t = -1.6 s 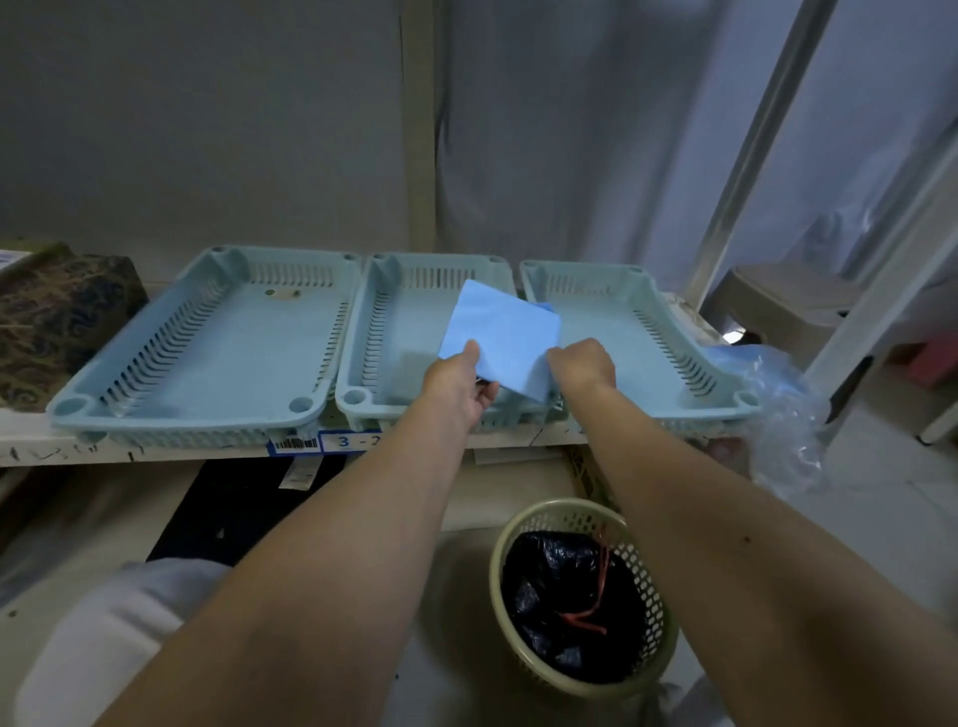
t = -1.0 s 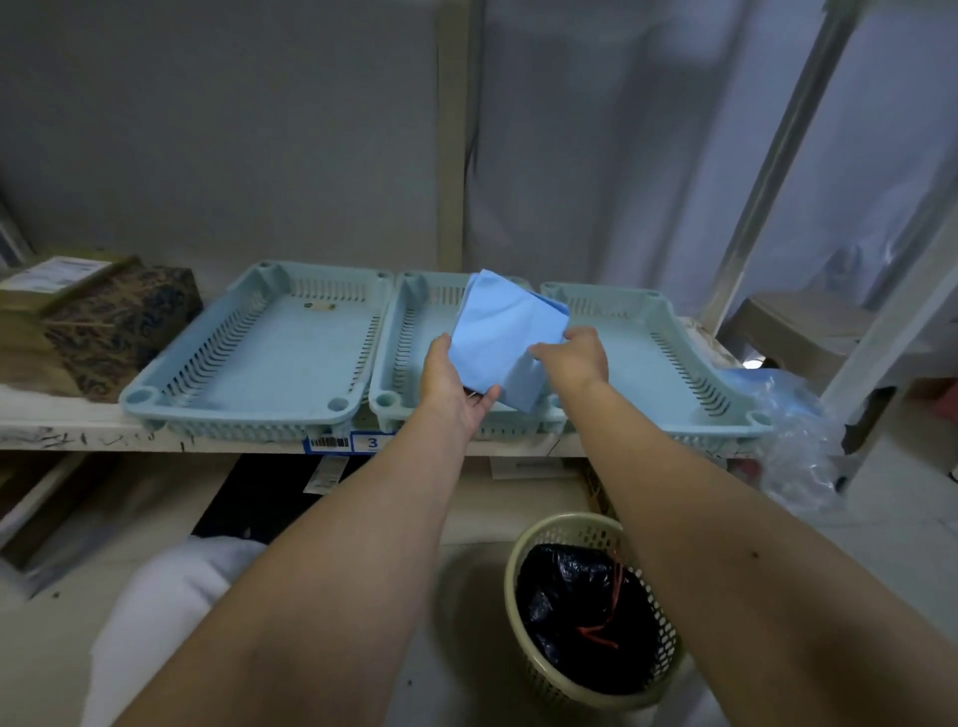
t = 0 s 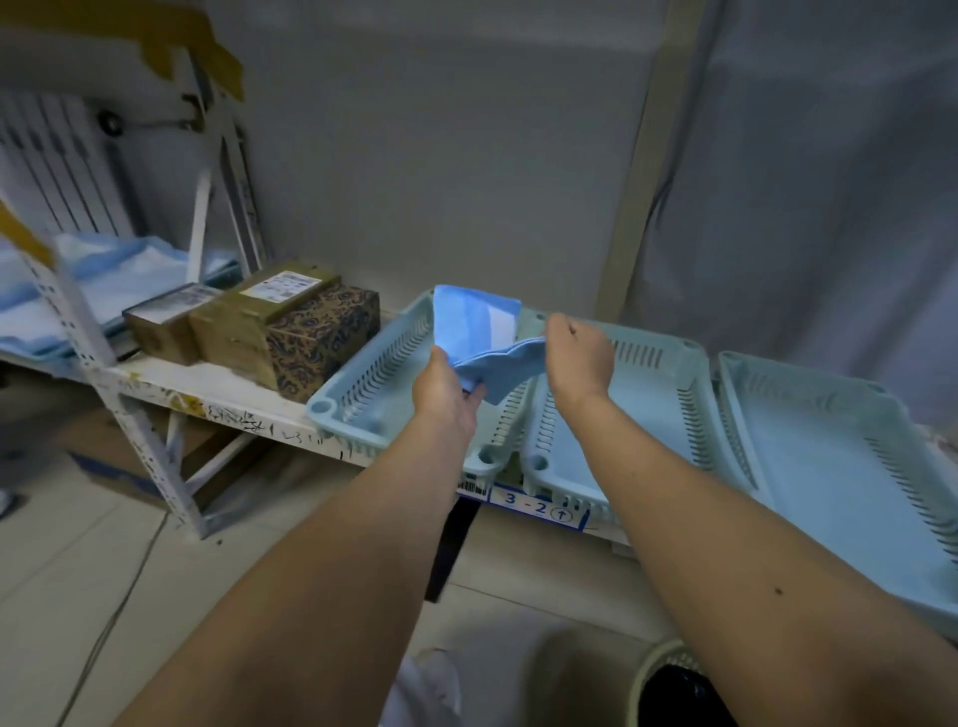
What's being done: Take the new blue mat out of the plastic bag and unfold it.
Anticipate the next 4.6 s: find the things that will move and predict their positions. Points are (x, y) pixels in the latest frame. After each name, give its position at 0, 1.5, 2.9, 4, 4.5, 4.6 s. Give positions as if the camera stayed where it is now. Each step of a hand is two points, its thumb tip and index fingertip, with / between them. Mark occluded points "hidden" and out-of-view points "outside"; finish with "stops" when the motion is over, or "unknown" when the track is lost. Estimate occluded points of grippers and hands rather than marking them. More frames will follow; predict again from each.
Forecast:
blue and white mat: (486, 345) (489, 326) (513, 311) (514, 301) (523, 315) (523, 316)
left hand: (451, 344)/(463, 349) (475, 349)/(488, 341) (473, 284)/(484, 274) (517, 264)/(523, 267) (495, 253)/(507, 257) (483, 255)/(490, 250)
right hand: (560, 323)/(558, 352) (538, 359)/(537, 343) (513, 294)/(582, 259) (540, 263)/(538, 288) (586, 256)/(575, 267) (606, 263)/(599, 269)

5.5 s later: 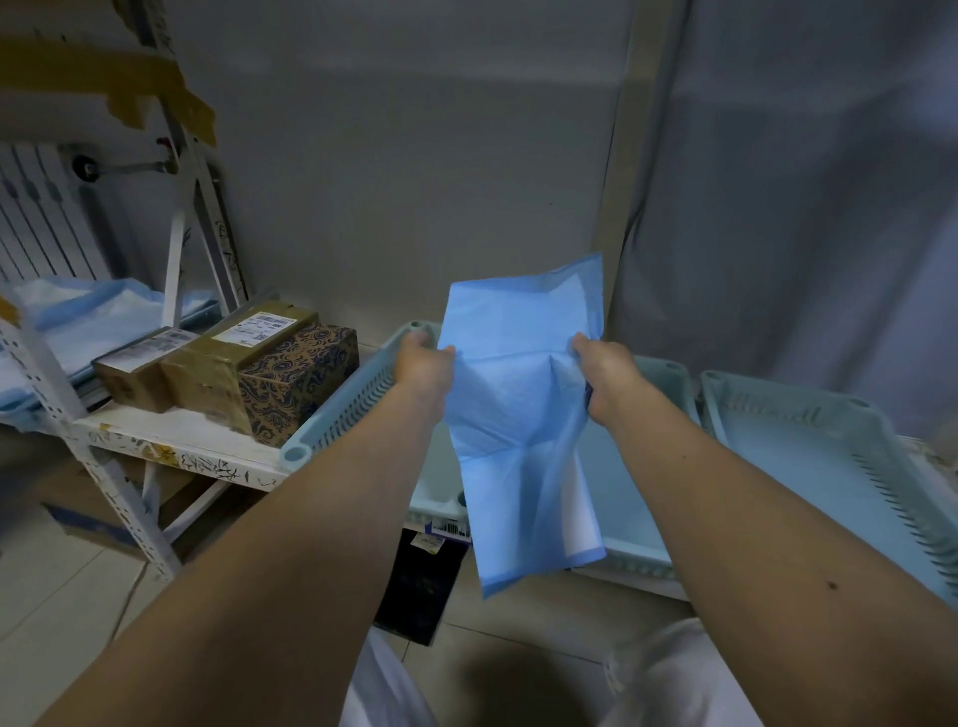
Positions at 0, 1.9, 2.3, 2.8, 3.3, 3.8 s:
blue and white mat: (519, 412) (509, 438) (508, 445) (493, 450) (516, 461) (532, 441)
left hand: (453, 346)/(437, 332) (436, 391)/(432, 418) (429, 397)/(427, 424) unknown
right hand: (569, 340)/(561, 350) (607, 421)/(644, 416) (513, 390)/(543, 450) (598, 363)/(584, 426) (585, 445)/(612, 494) (450, 453)/(471, 465)

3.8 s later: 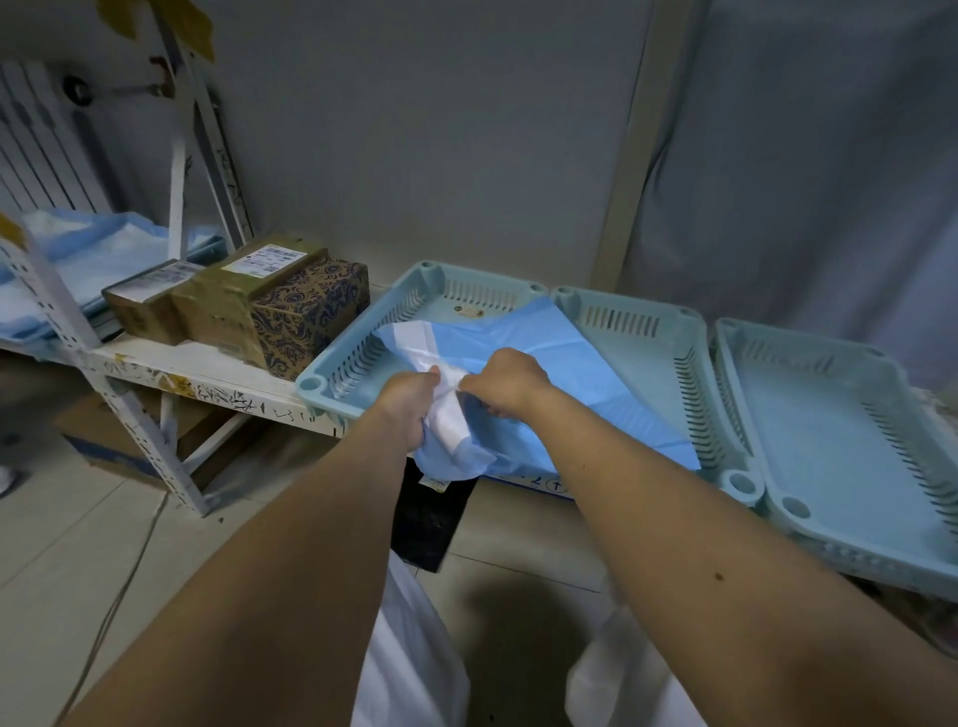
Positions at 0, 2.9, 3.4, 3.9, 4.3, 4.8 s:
blue and white mat: (546, 375) (511, 354) (515, 393) (519, 400) (556, 391) (549, 421)
left hand: (440, 371)/(452, 384) (377, 354)/(368, 358) (394, 376)/(373, 370) (395, 357)/(381, 364) (374, 357)/(374, 320) (356, 382)/(334, 369)
right hand: (465, 383)/(486, 395) (561, 327)/(586, 374) (556, 440)/(602, 461) (539, 445)/(540, 449) (468, 453)/(476, 380) (439, 458)/(431, 416)

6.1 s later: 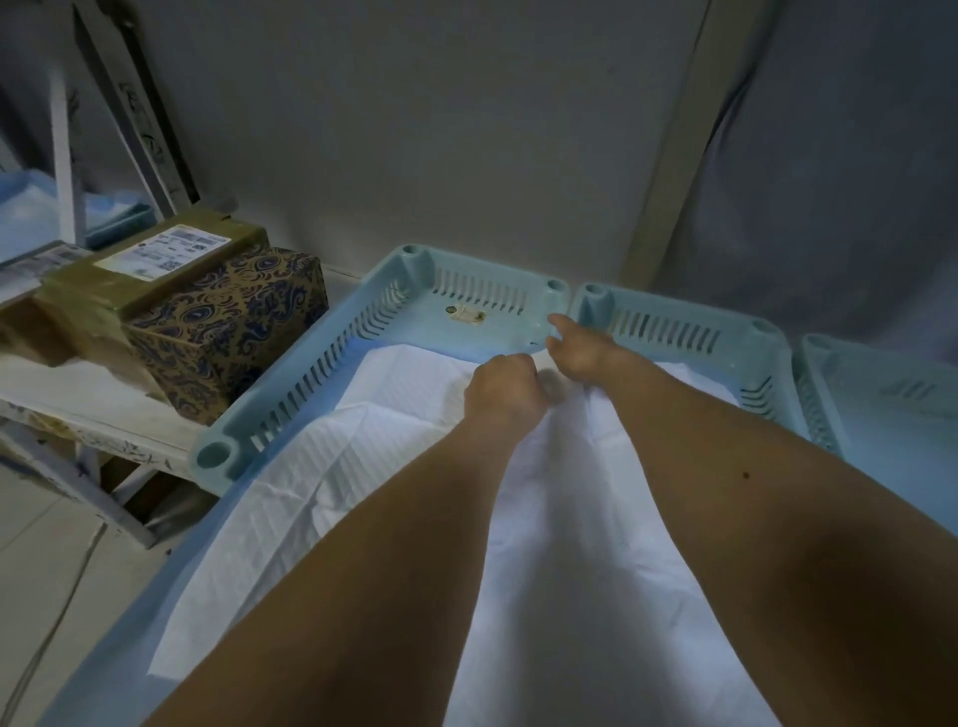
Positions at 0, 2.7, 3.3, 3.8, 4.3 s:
blue and white mat: (539, 525) hidden hidden (555, 433) (530, 306)

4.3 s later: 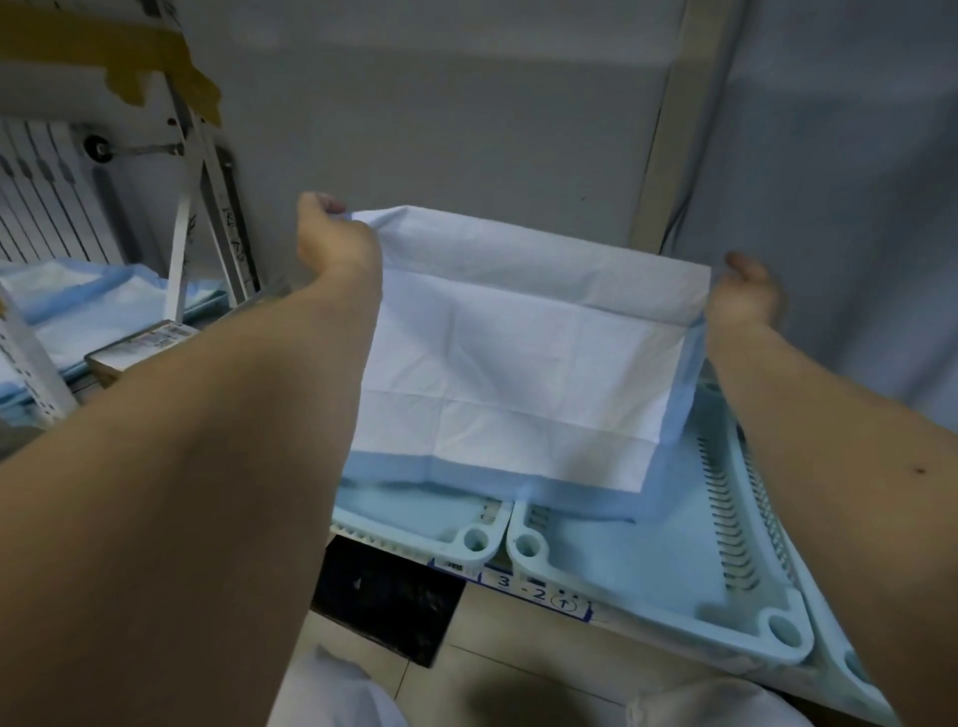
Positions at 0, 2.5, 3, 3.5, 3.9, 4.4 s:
blue and white mat: (516, 367) (512, 502) (513, 502) (510, 500) (510, 497) (506, 492)
right hand: (728, 282)/(727, 254) (620, 425)/(620, 433) (634, 432)/(635, 434) (623, 430)/(626, 443) (626, 436)/(629, 445) (639, 433)/(638, 436)

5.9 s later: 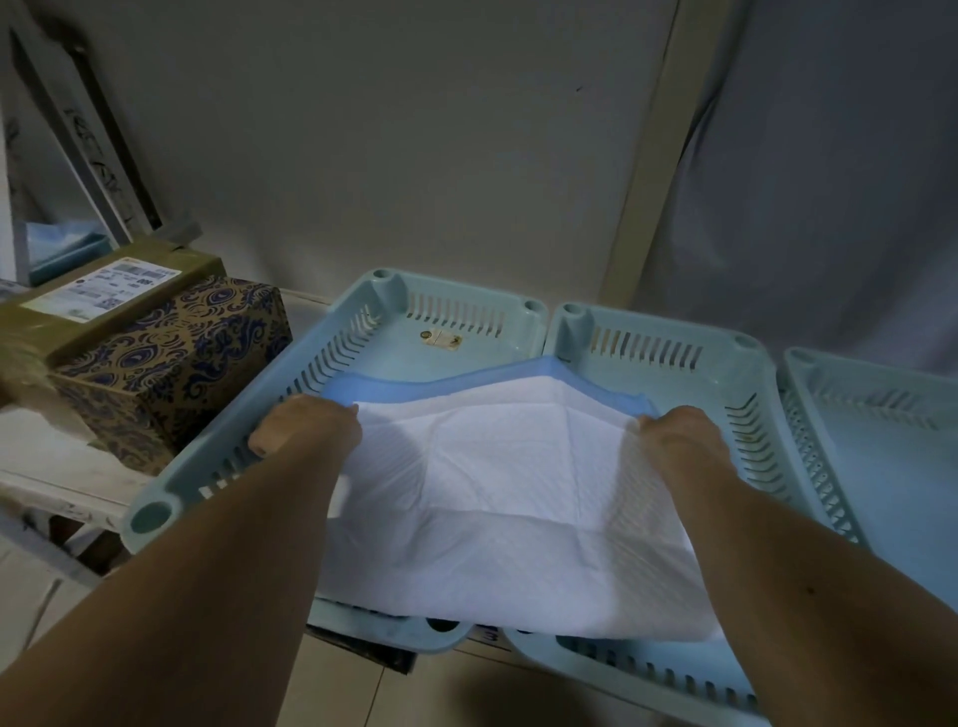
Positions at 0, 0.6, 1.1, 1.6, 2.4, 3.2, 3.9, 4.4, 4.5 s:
blue and white mat: (509, 495) (506, 493) (496, 469) (486, 435) (469, 440) (476, 440) (485, 463) (487, 477) (484, 477)
left hand: (351, 397)/(289, 411) (347, 402)/(314, 400) (299, 341)/(300, 365) (282, 348)/(279, 372) (269, 396)/(256, 409) (479, 507)/(477, 462) (513, 537)/(501, 469) (514, 587)/(513, 499) (510, 593)/(511, 502)
right hand: (644, 415)/(679, 431) (653, 400)/(683, 388) (657, 371)/(671, 387) (653, 336)/(661, 328) (618, 342)/(620, 335) (498, 461)/(508, 419) (572, 506)/(589, 514) (536, 474)/(543, 504) (525, 485)/(531, 491)

